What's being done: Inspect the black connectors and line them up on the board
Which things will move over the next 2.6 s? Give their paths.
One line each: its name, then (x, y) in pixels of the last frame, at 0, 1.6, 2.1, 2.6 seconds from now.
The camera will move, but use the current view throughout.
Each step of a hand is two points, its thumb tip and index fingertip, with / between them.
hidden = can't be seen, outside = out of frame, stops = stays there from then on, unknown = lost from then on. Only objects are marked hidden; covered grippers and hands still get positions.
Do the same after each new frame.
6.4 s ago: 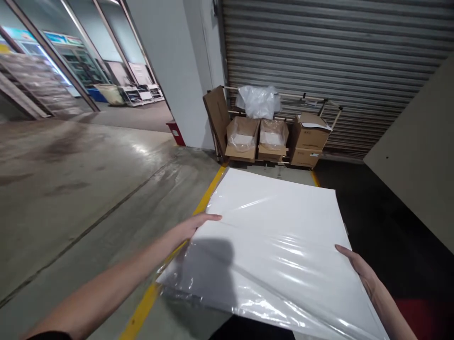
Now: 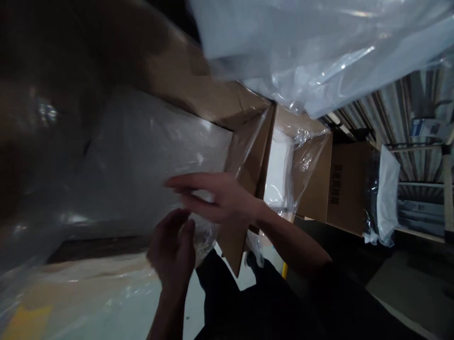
stack of white sheets in clear plastic: (279, 170) (250, 155) (254, 162) (255, 160)
right hand: (179, 196)/(161, 183) (275, 187)/(278, 184) (269, 213)/(268, 214) (276, 199)/(271, 194)

